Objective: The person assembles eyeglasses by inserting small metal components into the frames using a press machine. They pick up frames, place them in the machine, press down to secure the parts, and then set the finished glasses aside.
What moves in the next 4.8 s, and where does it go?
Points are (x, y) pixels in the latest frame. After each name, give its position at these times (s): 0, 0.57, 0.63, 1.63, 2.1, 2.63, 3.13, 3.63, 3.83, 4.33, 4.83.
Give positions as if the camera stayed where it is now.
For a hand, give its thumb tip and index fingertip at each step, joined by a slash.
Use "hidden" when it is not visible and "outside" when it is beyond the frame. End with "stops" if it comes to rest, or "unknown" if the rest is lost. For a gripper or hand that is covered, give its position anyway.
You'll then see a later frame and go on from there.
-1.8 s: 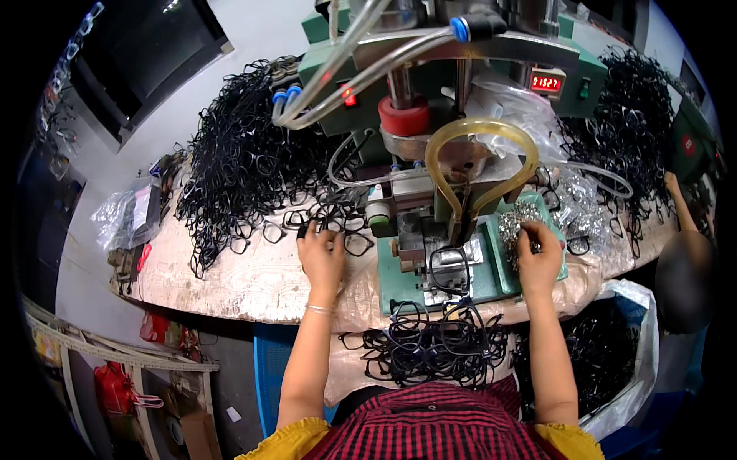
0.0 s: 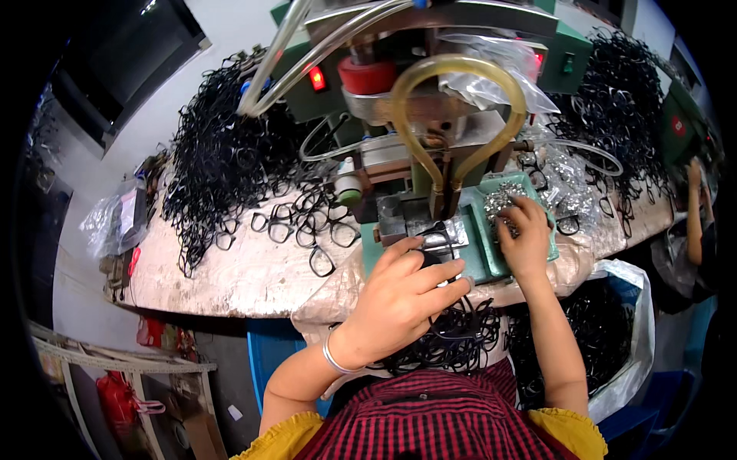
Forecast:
black eyeglass frame: (439, 262) (437, 279) (437, 279) (437, 279) hidden hidden hidden hidden hidden hidden hidden
black eyeglass frame: hidden hidden hidden (299, 234) (401, 284) (438, 275) (439, 281) (439, 281) (439, 281) hidden hidden
black eyeglass frame: hidden hidden hidden hidden hidden hidden hidden (263, 245) (286, 262) (335, 256) (437, 274)
left hand: (440, 295)/(467, 284) (240, 219)/(227, 208) (242, 203)/(226, 201) (298, 234)/(302, 231) (407, 307)/(405, 301) (430, 307)/(438, 295) (294, 228)/(286, 228) (263, 227)/(264, 222) (280, 238)/(277, 234) (318, 301)/(320, 293) (442, 312)/(446, 298)
right hand: (507, 221)/(509, 216) (515, 206)/(519, 203) (509, 201)/(512, 196) (454, 225)/(469, 197) (459, 238)/(463, 200) (490, 198)/(493, 194) (507, 196)/(507, 188) (515, 245)/(515, 229) (459, 214)/(471, 185) (448, 226)/(468, 183) (506, 227)/(509, 220)

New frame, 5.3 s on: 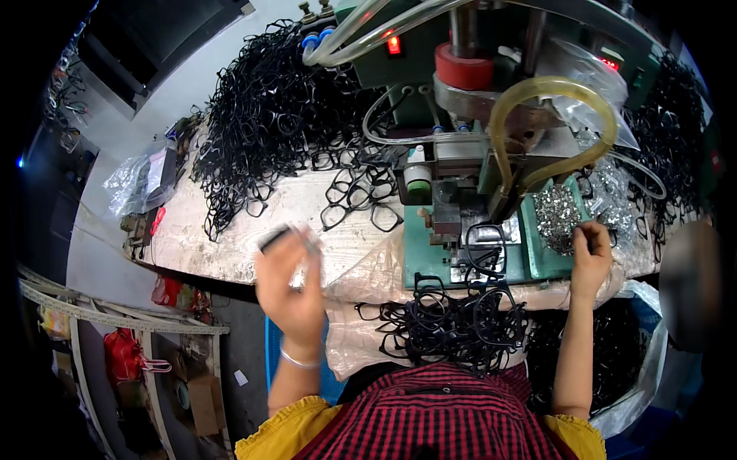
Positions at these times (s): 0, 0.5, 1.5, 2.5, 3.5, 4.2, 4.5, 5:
black eyeglass frame: hidden hidden (432, 285) (485, 279) (485, 279) hidden hidden hidden
black eyeglass frame: hidden hidden hidden hidden (321, 231) (486, 280) stops
left hand: (319, 254)/(323, 246) (321, 222)/(314, 225) (463, 378)/(423, 340) (302, 243)/(302, 222) (333, 217)/(328, 206) (499, 265)/(509, 286) (500, 264)/(509, 279) (328, 221)/(308, 189)
right hand: (576, 229)/(578, 225) (578, 257)/(582, 250) (496, 220)/(511, 186) (555, 218)/(555, 211) (503, 213)/(516, 186) (527, 223)/(532, 201) (554, 223)/(557, 217) (569, 220)/(568, 212)

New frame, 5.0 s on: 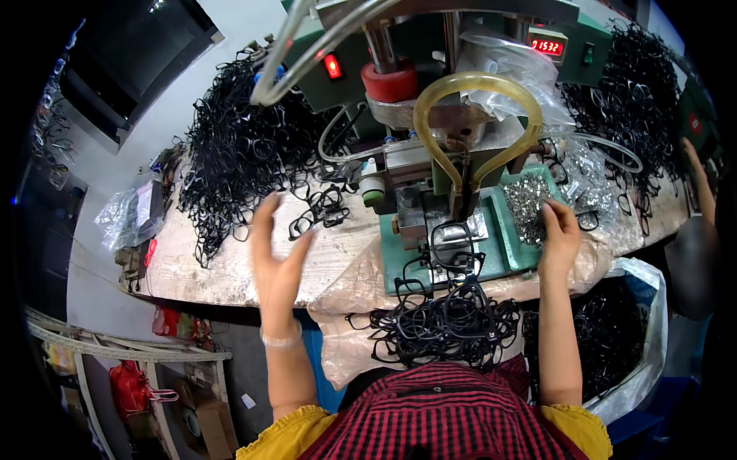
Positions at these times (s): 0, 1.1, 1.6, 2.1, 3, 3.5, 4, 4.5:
black eyeglass frame: hidden (320, 238) (446, 318) (460, 279) (454, 295) (454, 295) (454, 295) hidden
bunch of black eyeglass frames: (441, 329) (441, 329) (441, 329) (441, 329) (589, 350) hidden hidden hidden
black eyeglass frame: hidden hidden hidden (344, 226) (344, 226) (347, 225) (380, 273) (459, 269)
left hand: (308, 235)/(287, 207) (314, 213)/(320, 211) (444, 280)/(469, 306) (467, 254)/(480, 272) (581, 382)/(597, 355) (350, 246)/(343, 236) (393, 332)/(365, 315) (489, 326)/(457, 314)
right hand: (545, 209)/(545, 202) (469, 210)/(485, 178) (477, 224)/(484, 194) (532, 213)/(535, 209) (559, 216)/(555, 206) (491, 217)/(499, 188) (462, 218)/(479, 177) (536, 219)/(542, 217)

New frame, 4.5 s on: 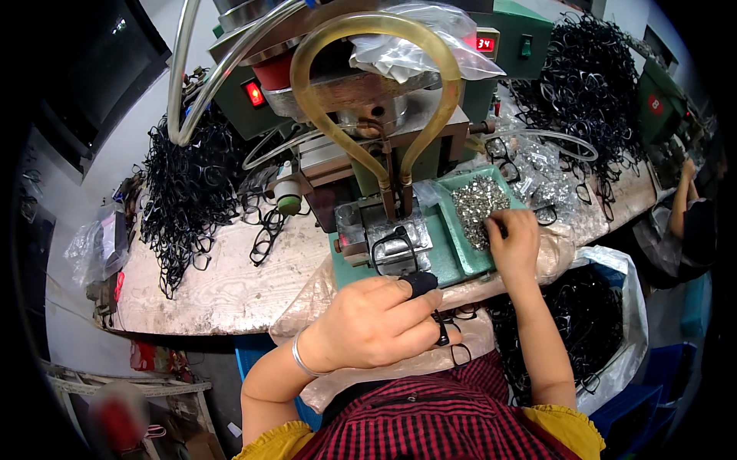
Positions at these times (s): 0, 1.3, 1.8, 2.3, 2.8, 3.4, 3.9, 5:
black eyeglass frame: hidden (265, 237) (252, 227) (378, 362) (409, 279) (413, 293) (414, 291) (398, 353)
left hand: (447, 336)/(410, 328) (261, 249)/(253, 258) (239, 208)/(246, 224) (382, 416)/(362, 399) (446, 343)/(417, 328) (407, 331)/(365, 295) (432, 319)/(433, 312) (423, 339)/(446, 367)
right hand: (494, 223)/(500, 219) (533, 258)/(535, 251) (422, 219)/(433, 193) (416, 235)/(431, 193) (497, 210)/(500, 204) (521, 213)/(520, 206) (497, 224)/(497, 215) (417, 239)/(431, 188)

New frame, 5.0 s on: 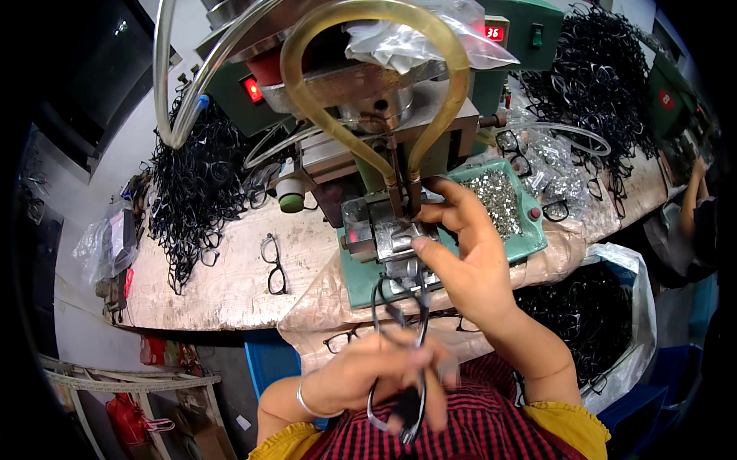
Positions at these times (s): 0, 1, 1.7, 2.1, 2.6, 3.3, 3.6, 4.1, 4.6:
black eyeglass frame: (398, 356) (413, 292) (413, 292) (413, 292) hidden hidden hidden hidden hidden
black eyeglass frame: (273, 263) (273, 263) (273, 263) (273, 263) (258, 253) (412, 292) (395, 293) stops
left hand: (425, 342)/(449, 369) (304, 266)/(312, 265) (267, 242)/(275, 229) (252, 227)/(255, 213) (262, 259)/(263, 248) (405, 307)/(427, 294) (371, 383)/(385, 391) (322, 452)/outside (287, 202)/(282, 196)
right hand: (419, 237)/(433, 185) (475, 182)/(473, 176) (488, 198)/(487, 189) (426, 220)/(440, 183) (432, 237)/(435, 195) (471, 214)/(471, 207) (482, 210)/(479, 203) (477, 210)/(476, 200) (451, 225)/(452, 211)

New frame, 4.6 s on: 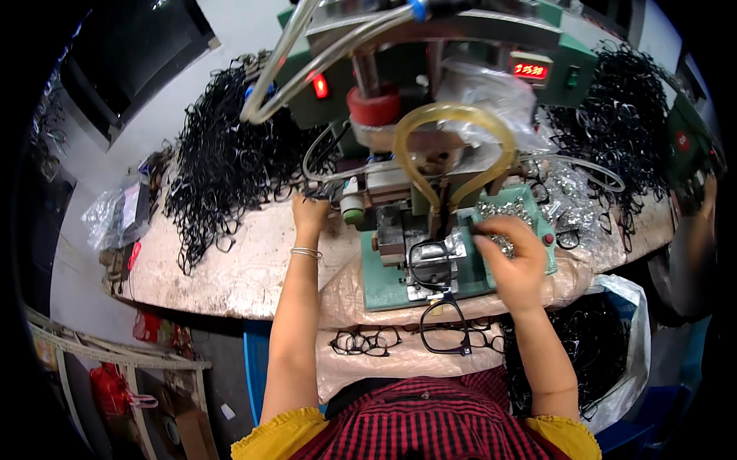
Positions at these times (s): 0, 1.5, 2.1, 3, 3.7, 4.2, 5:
black eyeglass frame: (316, 190) (444, 294) (444, 294) (444, 294) hidden hidden hidden
black eyeglass frame: hidden hidden (324, 248) (320, 232) (407, 288) (415, 295) (429, 306)
tangle of black eyeglass frames: hidden hidden hidden hidden (182, 228) (207, 220) (266, 229)
left hand: (325, 193)/(321, 187) (345, 280)/(340, 268) (305, 259)/(300, 242) (299, 250)/(310, 233) (450, 312)/(461, 301) (194, 205)/(191, 209) (269, 219)/(251, 207)
right hand: (486, 241)/(489, 228) (547, 241)/(546, 235) (549, 256)/(551, 247) (457, 233)/(474, 200) (536, 236)/(538, 232) (562, 259)/(572, 259) (512, 242)/(514, 231)

